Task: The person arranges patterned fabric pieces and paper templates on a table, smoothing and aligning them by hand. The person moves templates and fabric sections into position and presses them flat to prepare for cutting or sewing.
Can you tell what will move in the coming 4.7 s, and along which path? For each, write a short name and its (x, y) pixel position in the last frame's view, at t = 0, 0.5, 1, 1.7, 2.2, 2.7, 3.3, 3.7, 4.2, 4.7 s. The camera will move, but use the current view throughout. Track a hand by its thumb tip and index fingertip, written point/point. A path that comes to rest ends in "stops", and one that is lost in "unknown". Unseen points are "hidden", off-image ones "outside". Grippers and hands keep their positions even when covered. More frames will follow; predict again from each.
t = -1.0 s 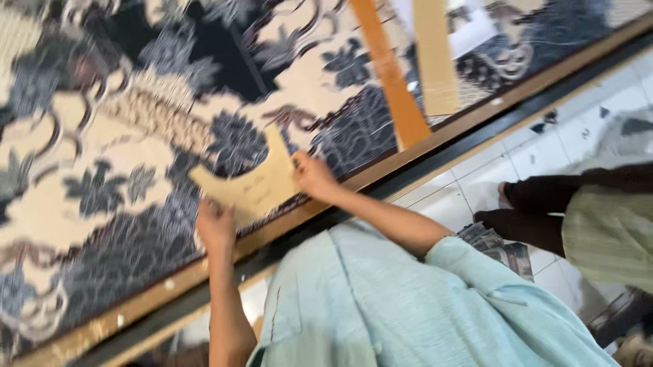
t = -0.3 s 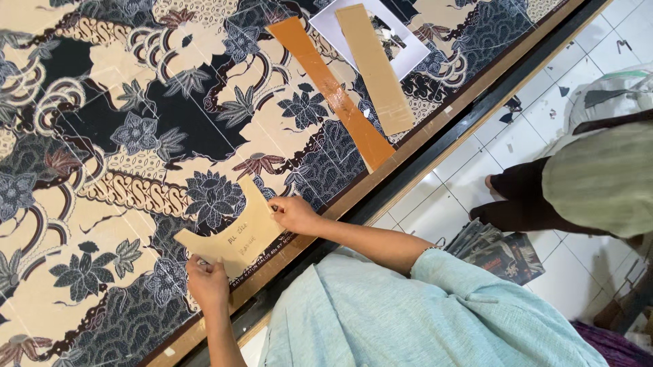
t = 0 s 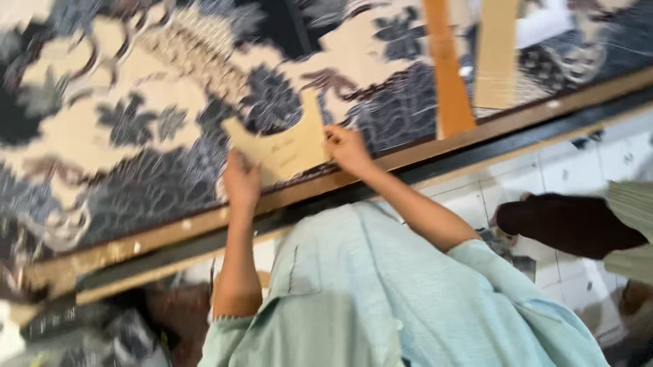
left hand: (259, 165)/(244, 158) (255, 160)/(239, 148) (255, 159)/(238, 146) (252, 158)/(237, 143) (263, 160)/(247, 146) (266, 159)/(252, 147) (259, 160)/(244, 148) (257, 162)/(237, 146) (258, 163)/(238, 145) (260, 163)/(243, 147)
right hand: (326, 144)/(324, 136) (334, 142)/(330, 133) (336, 151)/(330, 145) (336, 154)/(327, 147) (341, 160)/(332, 150) (346, 159)/(336, 145) (338, 160)/(331, 149) stops

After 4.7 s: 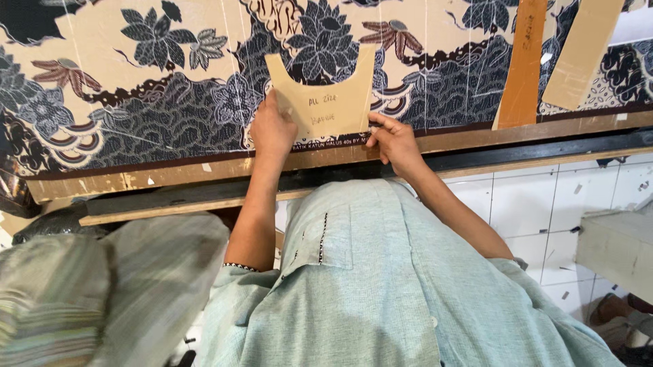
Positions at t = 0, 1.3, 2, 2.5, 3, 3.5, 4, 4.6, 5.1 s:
small white tailor's chalk: hidden hidden (391, 105) (294, 53) (295, 50) (295, 47) (290, 56) hidden hidden
left hand: (287, 113)/(272, 90) (287, 122)/(285, 99) (299, 120)/(287, 83) (304, 121)/(295, 84) (305, 122)/(297, 93) (307, 124)/(297, 88) (309, 124)/(295, 86) (310, 126)/(296, 88) (308, 126)/(311, 94)
right hand: (373, 130)/(367, 117) (373, 131)/(367, 114) (392, 107)/(389, 94) (300, 56)/(296, 49) (288, 63)/(279, 52) (311, 59)/(306, 54) (295, 56)/(293, 53) (339, 92)/(334, 88) (331, 89)/(321, 84)

